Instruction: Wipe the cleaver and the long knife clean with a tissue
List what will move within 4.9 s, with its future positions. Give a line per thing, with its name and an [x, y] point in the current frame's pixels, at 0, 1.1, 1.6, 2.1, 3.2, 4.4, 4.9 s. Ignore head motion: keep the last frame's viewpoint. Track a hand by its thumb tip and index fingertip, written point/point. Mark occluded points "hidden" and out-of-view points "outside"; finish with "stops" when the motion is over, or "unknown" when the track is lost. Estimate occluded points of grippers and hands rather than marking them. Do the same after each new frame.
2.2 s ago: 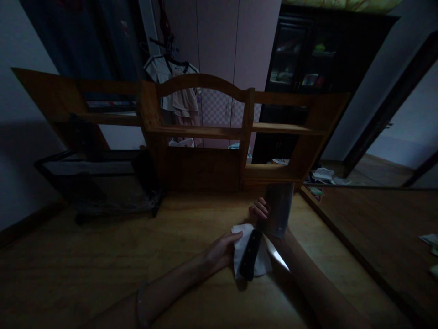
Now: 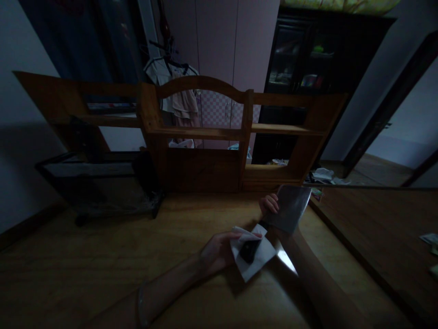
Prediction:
cleaver with black handle: [281, 219] [276, 220] [281, 219] [289, 215] [277, 214] [254, 203] [184, 113]
white tissue: [252, 255] [245, 250] [243, 249] [248, 251] [236, 247] [233, 243] [233, 243]
left hand: [241, 235]/[258, 236] [238, 227]/[252, 227] [239, 229]/[254, 228] [239, 231]/[253, 232] [236, 224]/[243, 234] [256, 205]/[255, 195] [121, 61]/[129, 66]
right hand: [278, 198]/[280, 204] [272, 199]/[274, 207] [279, 194]/[281, 203] [285, 194]/[289, 201] [269, 204]/[276, 206] [262, 196]/[255, 198] [251, 200]/[245, 204]

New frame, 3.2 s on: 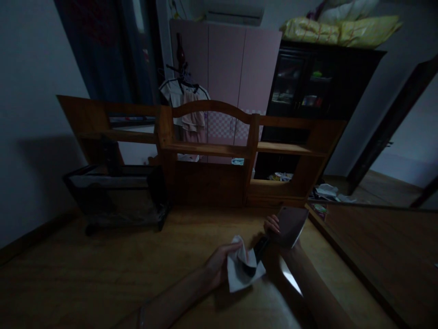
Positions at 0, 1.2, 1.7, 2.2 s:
cleaver with black handle: [281, 232] [260, 222] [203, 142] [119, 84]
left hand: [241, 242]/[248, 252] [264, 227]/[263, 216] [162, 108]/[164, 106] outside/[74, 16]
right hand: [274, 222]/[280, 224] [267, 214]/[260, 216] [256, 217]/[250, 221] unknown

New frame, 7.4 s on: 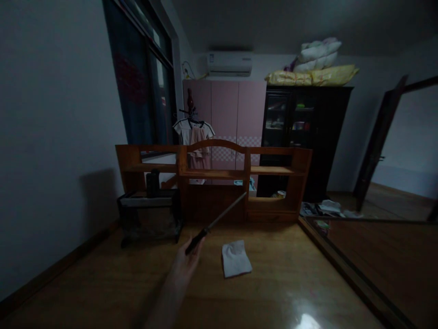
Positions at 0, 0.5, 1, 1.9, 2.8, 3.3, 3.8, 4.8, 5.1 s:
white tissue: [236, 260] [231, 255] [237, 245] [251, 234] [252, 238] [260, 231] [253, 239] [265, 227] [251, 241]
long thin knife with black handle: [215, 223] [200, 235] [212, 228] [244, 226] [253, 232] [250, 230] [253, 233] stops
left hand: [193, 237]/[197, 232] [176, 262]/[185, 254] [213, 246]/[211, 261] [236, 237]/[238, 237] [240, 247]/[242, 243] [238, 244]/[239, 241] [239, 248]/[240, 241] stops

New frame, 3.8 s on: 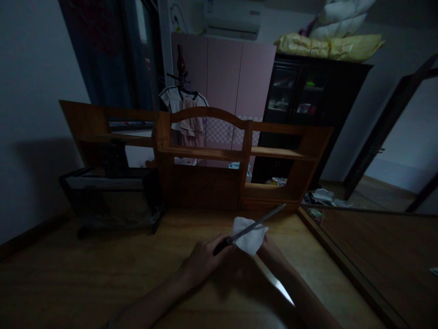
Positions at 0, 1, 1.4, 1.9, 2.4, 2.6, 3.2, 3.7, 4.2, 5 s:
white tissue: [249, 236] [265, 222] [247, 240] [265, 225] [270, 223] [250, 239] [257, 235] [278, 220] [285, 214] [250, 244]
right hand: [246, 235]/[243, 226] [258, 225]/[258, 219] [240, 241]/[240, 237] [260, 225]/[259, 219] [262, 223]/[262, 217] [246, 236]/[243, 232] [251, 234]/[250, 229] [273, 221]/[273, 213] [281, 213]/[281, 206] [247, 242]/[241, 232]

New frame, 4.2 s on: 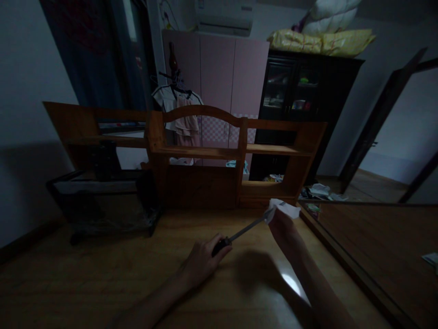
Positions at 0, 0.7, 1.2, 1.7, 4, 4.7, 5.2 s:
white tissue: [282, 210] [248, 242] [244, 231] [240, 228] [241, 229] [240, 224] [244, 231]
right hand: [278, 210]/[277, 203] [244, 240]/[239, 230] [246, 236]/[241, 227] [247, 238]/[243, 223] [245, 233]/[238, 232] [239, 241]/[237, 242] [241, 245]/[238, 240]

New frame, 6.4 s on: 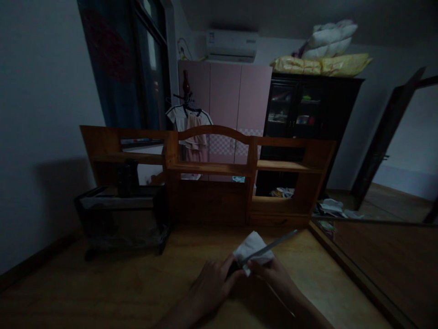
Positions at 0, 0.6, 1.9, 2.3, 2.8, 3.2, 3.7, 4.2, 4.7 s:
white tissue: [253, 251] [255, 253] [257, 241] [257, 244] [256, 247] [257, 248] [254, 244] [252, 245] [250, 246]
long thin knife with black handle: [260, 252] [262, 252] [252, 242] [252, 240] [254, 243] [255, 245] [260, 249] [255, 246] [256, 248]
left hand: [241, 274]/[239, 262] [242, 274]/[239, 265] [239, 262]/[238, 257] [239, 262]/[236, 258] [239, 264]/[236, 257] [238, 267]/[235, 259] [243, 272]/[238, 262] [241, 267]/[239, 261] [241, 268]/[239, 264]
right hand: [252, 262]/[247, 259] [254, 260]/[249, 258] [261, 258]/[257, 254] [260, 258]/[257, 257] [260, 257]/[256, 256] [259, 262]/[259, 262] [262, 246]/[256, 250] [268, 241]/[261, 243] [257, 259]/[253, 251]

